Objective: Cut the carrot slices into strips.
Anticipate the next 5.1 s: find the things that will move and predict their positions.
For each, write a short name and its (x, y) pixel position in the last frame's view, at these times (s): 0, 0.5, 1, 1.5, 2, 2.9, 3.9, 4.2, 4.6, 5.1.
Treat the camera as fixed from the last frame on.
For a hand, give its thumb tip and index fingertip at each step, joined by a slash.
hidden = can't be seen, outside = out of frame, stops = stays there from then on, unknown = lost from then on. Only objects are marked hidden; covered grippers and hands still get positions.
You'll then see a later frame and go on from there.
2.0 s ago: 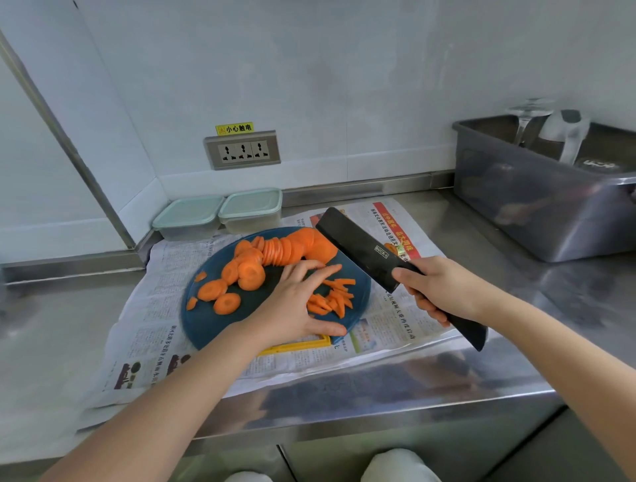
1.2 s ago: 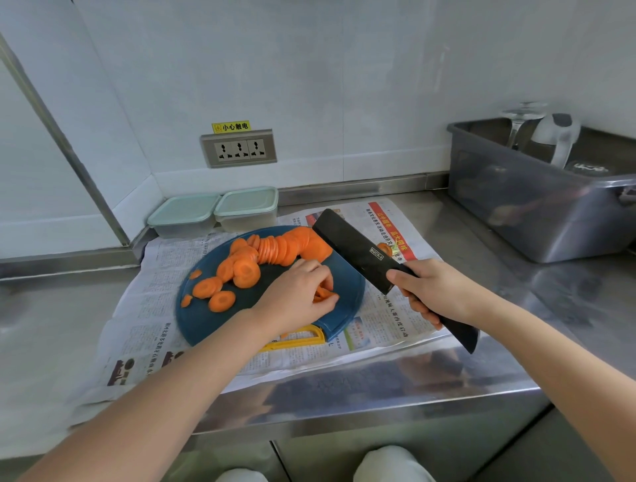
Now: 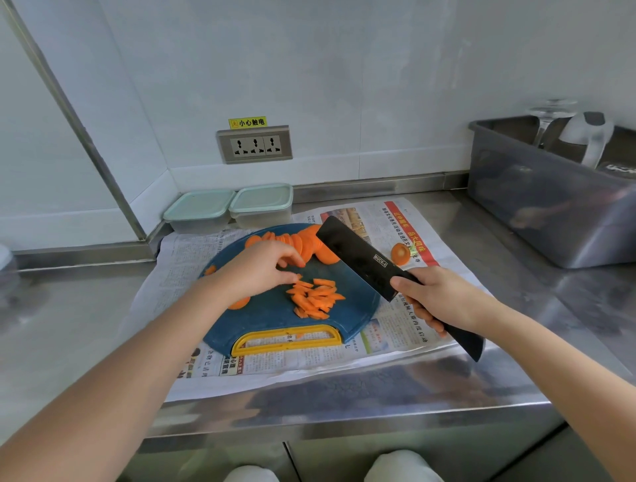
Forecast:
black cleaver: (387, 273) (387, 275) (391, 275) (389, 275) (389, 274) (397, 275) (400, 274) (408, 270) (407, 272) (403, 276)
left hand: (300, 279)/(306, 265) (300, 272)/(298, 273) (325, 271)/(331, 268) (304, 280)/(307, 275) (299, 287)/(303, 278) (317, 271)/(323, 266) (349, 266)/(341, 266) (335, 254)/(327, 262) (328, 264)/(330, 263) (336, 320)/(349, 270)
right hand: (393, 280)/(402, 299) (393, 283)/(404, 303) (397, 284)/(407, 303) (395, 283)/(404, 302) (395, 281)/(406, 300) (402, 283)/(412, 302) (406, 283)/(420, 304) (412, 279)/(428, 302) (411, 280)/(425, 302) (408, 283)/(420, 306)

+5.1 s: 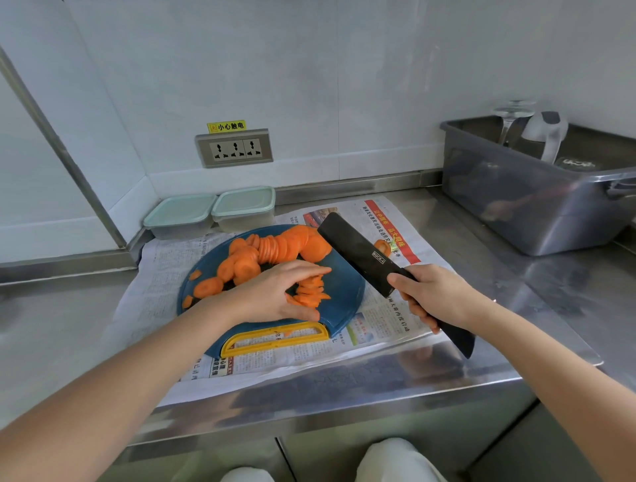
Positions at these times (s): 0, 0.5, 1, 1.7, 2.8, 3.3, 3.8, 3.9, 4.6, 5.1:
black cleaver: (384, 270) (374, 274) (377, 288) (368, 305) (355, 303) (347, 307) (342, 304) (341, 307) (335, 316) (327, 306)
pile of cut carrot strips: (309, 292) (313, 293) (299, 283) (287, 292) (292, 290) (292, 293) stops
left hand: (322, 317)/(333, 268) (326, 300)/(325, 286) (306, 274)/(292, 269) (268, 274)/(265, 263) (307, 295)/(285, 259) (301, 296)/(278, 259) (292, 292)/(282, 265) (292, 292)/(284, 266) (292, 294)/(291, 276) (293, 296)/(289, 270)
right hand: (389, 277)/(401, 298) (378, 280)/(391, 302) (380, 293)/(392, 312) (366, 304)/(382, 322) (355, 293)/(362, 304) (346, 299)/(364, 322) (343, 296)/(357, 318) (342, 296)/(350, 316) (338, 310)/(342, 312) (331, 299)/(345, 324)

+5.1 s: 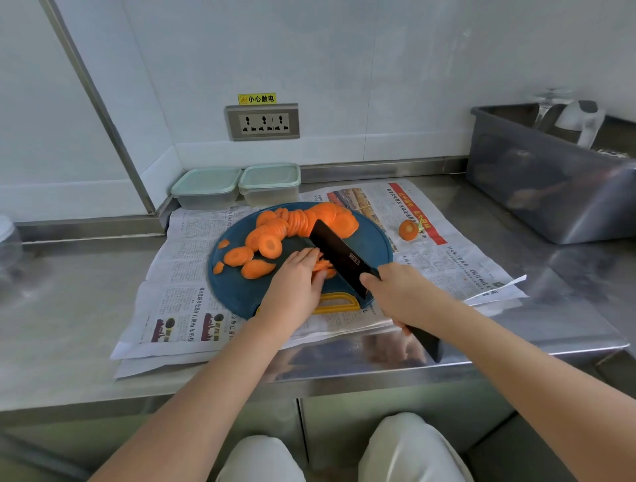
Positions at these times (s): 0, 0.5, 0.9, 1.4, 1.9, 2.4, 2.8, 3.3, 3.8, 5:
black cleaver: (362, 276) (362, 277) (358, 282) (353, 278) (361, 265) (356, 278) (350, 277) (347, 271) (353, 278) (341, 271)
pile of cut carrot strips: (324, 266) (321, 266) (321, 266) (320, 268) (318, 260) (315, 267) (314, 270) (309, 270) (312, 273) (307, 278)
left hand: (324, 267)/(319, 242) (322, 265)/(316, 256) (323, 264)/(318, 257) (323, 265)/(319, 259) (324, 267)/(310, 245) (321, 263)/(321, 264) (321, 263)/(322, 262) (320, 266)/(313, 246) (315, 262)/(312, 262) (326, 297)/(300, 266)
right hand: (366, 270)/(378, 294) (372, 274)/(371, 280) (362, 277)/(366, 290) (365, 278)/(366, 289) (360, 266)/(377, 288) (356, 277)/(369, 294) (351, 275)/(363, 290) (349, 269)/(364, 288) (355, 275)/(370, 295) (342, 275)/(352, 285)

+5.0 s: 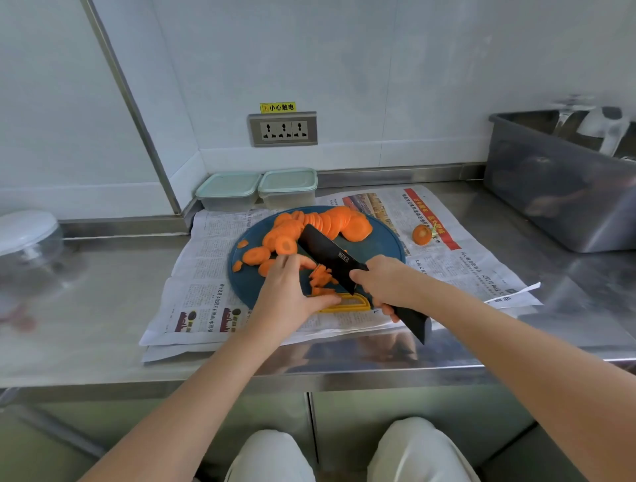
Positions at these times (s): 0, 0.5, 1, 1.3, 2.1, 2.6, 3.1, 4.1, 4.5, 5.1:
black cleaver: (353, 272) (359, 273) (356, 271) (357, 275) (361, 267) (367, 274) (362, 279) (377, 280) (376, 282) (372, 281)
pile of cut carrot strips: (320, 278) (321, 275) (323, 273) (323, 273) (324, 272) (322, 272) (330, 265) (320, 273) (321, 274) (336, 259)
left hand: (338, 297)/(314, 267) (334, 283)/(329, 272) (332, 280)/(323, 263) (331, 277)/(324, 262) (332, 281)/(321, 264) (334, 272)/(327, 271) (331, 275)/(325, 273) (331, 274)/(324, 278) stops
right hand: (354, 276)/(363, 286) (358, 271)/(372, 287) (360, 267)/(367, 279) (357, 275)/(370, 288) (361, 267)/(379, 283) (369, 275)/(388, 292) (363, 279)/(378, 292) (381, 281)/(400, 296) (379, 282)/(397, 301) (378, 274)/(395, 288)

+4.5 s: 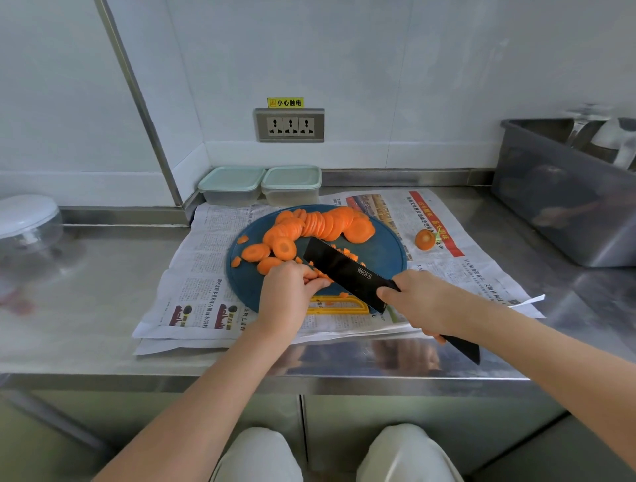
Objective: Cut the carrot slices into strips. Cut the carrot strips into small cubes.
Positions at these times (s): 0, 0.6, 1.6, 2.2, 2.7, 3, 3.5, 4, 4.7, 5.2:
black cleaver: (376, 287) (371, 286) (390, 287) (369, 286) (408, 277) (433, 264) (450, 257) (477, 260) (420, 247) (347, 264)
pile of cut carrot strips: (320, 275) (335, 261) (336, 267) (343, 260) (343, 267) (351, 263) (375, 261) (366, 258) stops
left hand: (329, 276)/(321, 281) (329, 275)/(320, 280) (333, 275)/(329, 278) (332, 278)/(328, 281) (355, 286)/(309, 241) (363, 274)/(326, 231) (398, 268)/(377, 237) (392, 239)/(388, 226) (306, 227)/(297, 213) (266, 258)/(262, 246)
right hand: (378, 287)/(396, 307) (378, 278)/(395, 294) (394, 286)/(414, 307) (370, 279)/(390, 296) (412, 277)/(433, 293) (435, 266)/(460, 280) (450, 261)/(472, 278) (472, 262)/(495, 277) (418, 248)/(431, 264) (346, 263)/(357, 282)

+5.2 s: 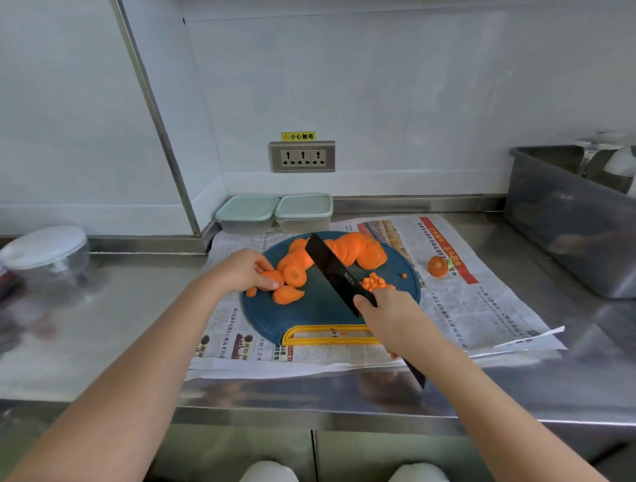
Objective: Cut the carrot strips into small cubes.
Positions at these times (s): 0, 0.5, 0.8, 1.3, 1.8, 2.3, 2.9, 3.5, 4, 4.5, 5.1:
black cleaver: (358, 294) (349, 294) (351, 294) (351, 295) (350, 296) (351, 295) (351, 295) (351, 296) (330, 308) (337, 314) (348, 315)
oval carrot slice: (271, 279) (289, 269) (292, 274) (291, 274) (292, 274) hidden hidden hidden hidden hidden hidden
pointed carrot slice: (288, 294) (288, 294) (288, 294) (288, 294) (286, 292) (294, 276) (293, 275) hidden hidden hidden hidden
stack of round carrot slices: (294, 273) (294, 273) (294, 273) (294, 273) (294, 273) (293, 270) (292, 270) (299, 285) (303, 286) (294, 287) (294, 298)
left hand: (279, 286)/(275, 274) (298, 280)/(293, 267) (302, 283)/(294, 247) (298, 279)/(279, 268) (297, 296)/(284, 287) (299, 282)/(290, 250) (300, 283)/(291, 247) (304, 291)/(304, 267) (300, 299)/(295, 263) (297, 284)/(292, 271) (310, 314)/(299, 274)
right hand: (356, 294)/(367, 312) (348, 295)/(359, 318) (350, 294)/(359, 317) (350, 293)/(361, 317) (349, 293)/(358, 315) (352, 293)/(359, 312) (351, 294)/(358, 312) (349, 294)/(360, 316) (329, 310)/(340, 324) (339, 312)/(350, 333) (350, 308)/(362, 329)

